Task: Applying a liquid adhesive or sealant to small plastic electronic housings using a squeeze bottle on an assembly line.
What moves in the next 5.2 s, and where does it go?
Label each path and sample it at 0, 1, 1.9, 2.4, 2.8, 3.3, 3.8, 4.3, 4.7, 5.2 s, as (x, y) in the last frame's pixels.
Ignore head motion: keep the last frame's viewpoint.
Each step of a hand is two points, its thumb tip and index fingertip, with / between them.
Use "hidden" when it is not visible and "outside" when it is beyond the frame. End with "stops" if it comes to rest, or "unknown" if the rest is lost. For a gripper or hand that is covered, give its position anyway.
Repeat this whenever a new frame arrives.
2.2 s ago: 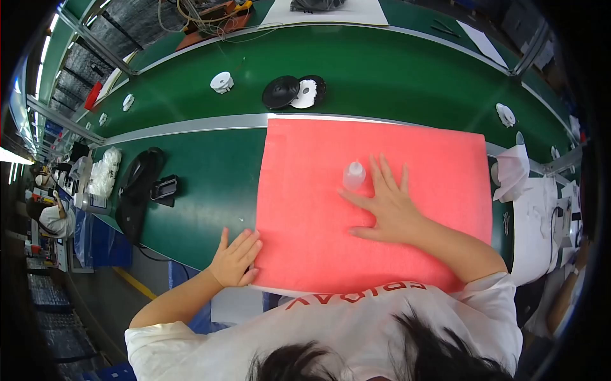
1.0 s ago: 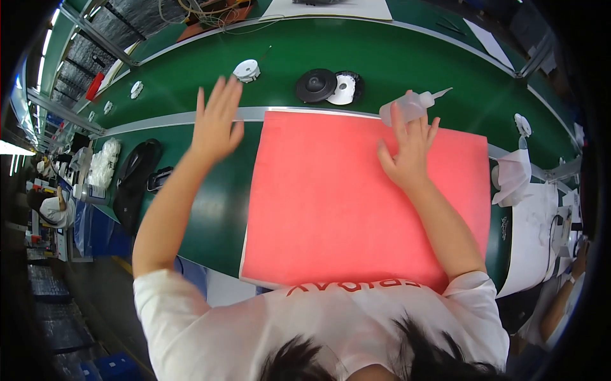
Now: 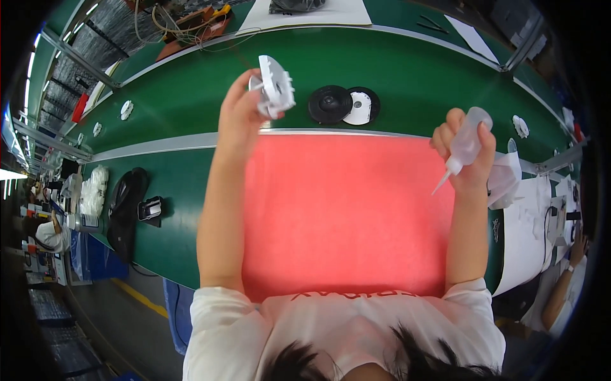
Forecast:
translucent squeeze bottle: (468, 141) (393, 192) (379, 186) (377, 186) (377, 186) (378, 185) (381, 187) (371, 187) stops
white plastic housing with wire: (273, 88) (336, 170) (343, 165) (346, 164) (347, 160) (348, 158) (349, 161) (343, 163) (341, 165) (336, 167)
left hand: (258, 86)/(261, 71) (340, 196)/(326, 167) (346, 192)/(335, 164) (351, 191)/(340, 164) (353, 184)/(337, 160) (345, 170)/(341, 157) (330, 156)/(353, 164) (324, 159)/(349, 169) (322, 160)/(352, 170) (318, 164)/(346, 171)
right hand: (484, 121)/(456, 133) (378, 220)/(389, 170) (363, 205)/(372, 173) (367, 197)/(378, 173) (368, 197)/(375, 174) (370, 197)/(376, 176) (374, 203)/(381, 183) (364, 201)/(371, 180) stops

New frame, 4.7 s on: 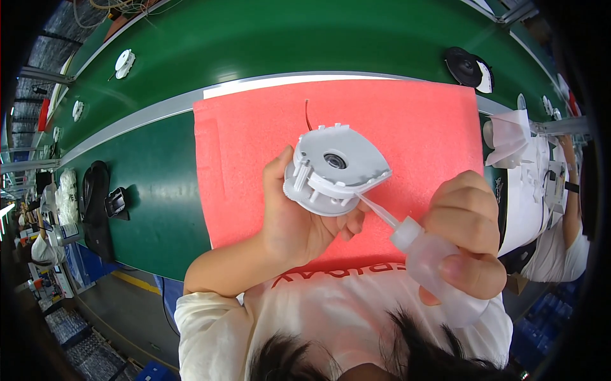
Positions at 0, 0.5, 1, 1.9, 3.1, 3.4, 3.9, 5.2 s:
translucent squeeze bottle: (440, 270) (437, 274) (463, 270) (465, 33) (482, 88) (504, 155) (489, 218) (469, 239)
white plastic housing with wire: (333, 170) (316, 176) (294, 165) outside stops
white plastic housing with wire: (124, 64) (124, 64) (124, 64) (176, 12) (205, 20) (300, 54) (376, 125) (374, 147)
left hand: (277, 141)/(361, 172) (267, 152)/(346, 179) (240, 145)/(313, 139) (172, 6)/(166, 16) (187, 15)/(202, 17) (300, 89)/(267, 58) (375, 182)/(364, 122) (379, 197)/(363, 137)
right hand: (412, 307)/(450, 265) (409, 310)/(448, 270) (420, 305)/(470, 256) (473, 34)/(448, 12) (494, 103)/(443, 65) (486, 206)/(487, 100) (427, 274)/(488, 186) (421, 232)/(464, 220)

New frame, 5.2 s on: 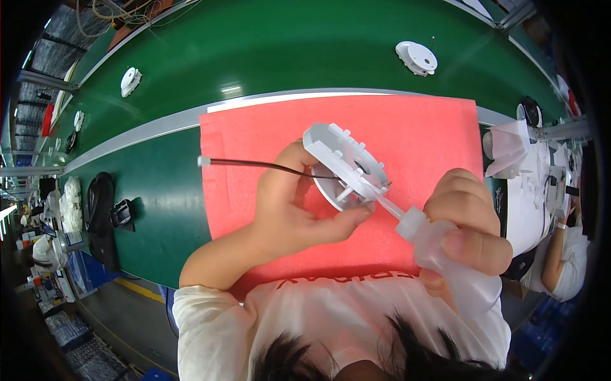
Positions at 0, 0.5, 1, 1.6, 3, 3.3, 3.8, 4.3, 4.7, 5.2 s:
translucent squeeze bottle: (451, 260) (450, 264) (450, 266) (441, 267) (453, 257) (455, 262) (461, 257) (452, 257) (436, 253) (429, 259)
white plastic housing with wire: (345, 167) (342, 171) (336, 167) (335, 180) (287, 65) (297, 54) stops
white plastic housing with wire: (131, 81) (131, 81) (131, 81) (131, 81) (131, 81) (202, 46) (254, 63) (352, 161) (358, 171) (347, 174)
left hand: (363, 215)/(344, 155) (346, 205)/(329, 143) (286, 135)/(336, 146) (289, 140)/(362, 163) (292, 49)/(262, 41) (196, 40)/(183, 39) (238, 56)/(242, 58) (355, 197)/(356, 164) (359, 214)/(371, 178) (355, 209)/(351, 175)
right hand: (402, 251)/(442, 240) (402, 277)/(450, 245) (408, 310)/(459, 256) (401, 301)/(443, 258) (405, 295)/(453, 237) (405, 285)/(444, 244) (412, 285)/(461, 239) (404, 300)/(452, 242) (392, 281)/(433, 234) (386, 281)/(425, 247)

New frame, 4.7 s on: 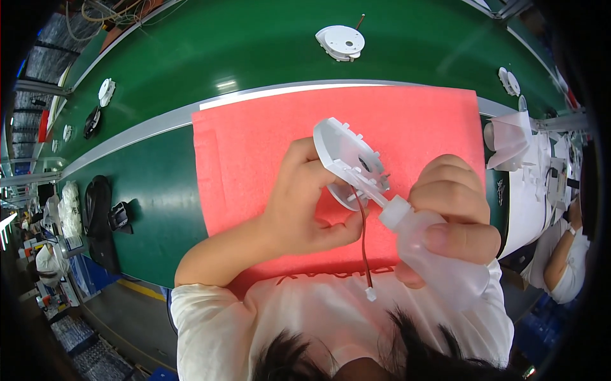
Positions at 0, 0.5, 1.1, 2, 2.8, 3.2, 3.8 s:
translucent squeeze bottle: (436, 252) (429, 260) (433, 265) (448, 268) (448, 264) (453, 245) (448, 238)
white plastic housing with wire: (350, 163) (338, 166) (318, 163) (332, 171) (306, 162) (262, 38) (255, 29)
white plastic housing with wire: (107, 91) (107, 91) (107, 91) (107, 91) (107, 91) (107, 91) (175, 34)
left hand: (354, 208)/(363, 170) (349, 203)/(342, 168) (324, 213)/(296, 143) (271, 152)/(343, 139) (237, 131)/(329, 125) (276, 37)/(253, 31) (158, 33)/(164, 34)
right hand: (389, 283)/(433, 232) (383, 283)/(424, 247) (391, 295)/(432, 253) (407, 304)/(452, 268) (407, 296)/(455, 260) (411, 284)/(454, 231) (393, 259)/(444, 228)

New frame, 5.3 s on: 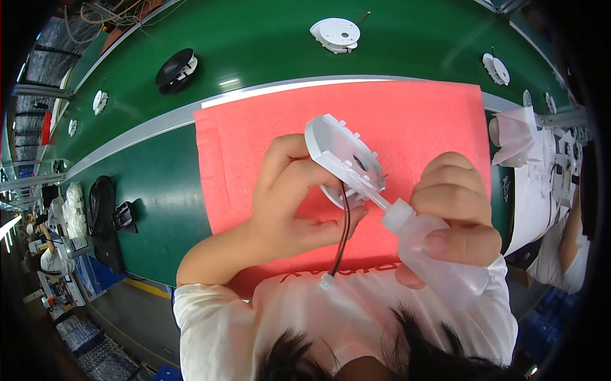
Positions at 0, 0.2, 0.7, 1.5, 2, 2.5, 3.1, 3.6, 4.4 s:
translucent squeeze bottle: (436, 253) (437, 254) (437, 255) (439, 260) (440, 258) (436, 257) (429, 251) (436, 264) (452, 255)
white plastic housing with wire: (345, 160) (340, 158) (334, 156) (333, 162) (335, 170) (320, 170) (301, 163) (267, 116) (265, 36)
left hand: (356, 204)/(346, 178) (354, 204)/(337, 172) (344, 202)/(318, 169) (306, 174)/(309, 143) (284, 151)/(321, 145) (267, 138)/(335, 133) (253, 137)/(317, 128) (212, 101)/(261, 79) (245, 22)/(231, 15)
right hand: (389, 256)/(418, 238) (388, 252)/(419, 244) (396, 278)/(435, 247) (398, 293)/(441, 256) (400, 293)/(444, 258) (401, 284)/(436, 253) (393, 282)/(428, 246) (398, 296)/(442, 264) (400, 285)/(450, 244)

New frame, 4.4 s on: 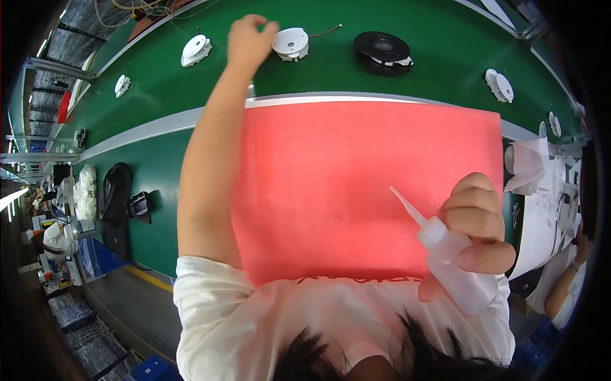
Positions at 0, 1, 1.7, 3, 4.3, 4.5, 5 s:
translucent squeeze bottle: (457, 265) (450, 259) (446, 260) (439, 260) (445, 267) (446, 266) (441, 269)
white plastic housing with wire: (196, 50) (266, 77) (360, 173) (346, 168) (343, 175) (339, 174) (320, 173)
left hand: (272, 28)/(258, 20) (245, 69)/(252, 69) (362, 211)/(358, 178) (334, 182)/(332, 148) (299, 137)/(359, 147) (296, 140)/(361, 150) (275, 137)/(343, 142)
right hand: (407, 293)/(456, 254) (406, 301)/(460, 249) (398, 297)/(445, 240) (397, 280)/(438, 248) (410, 297)/(450, 263) (409, 294)/(449, 263) (405, 291)/(444, 264)

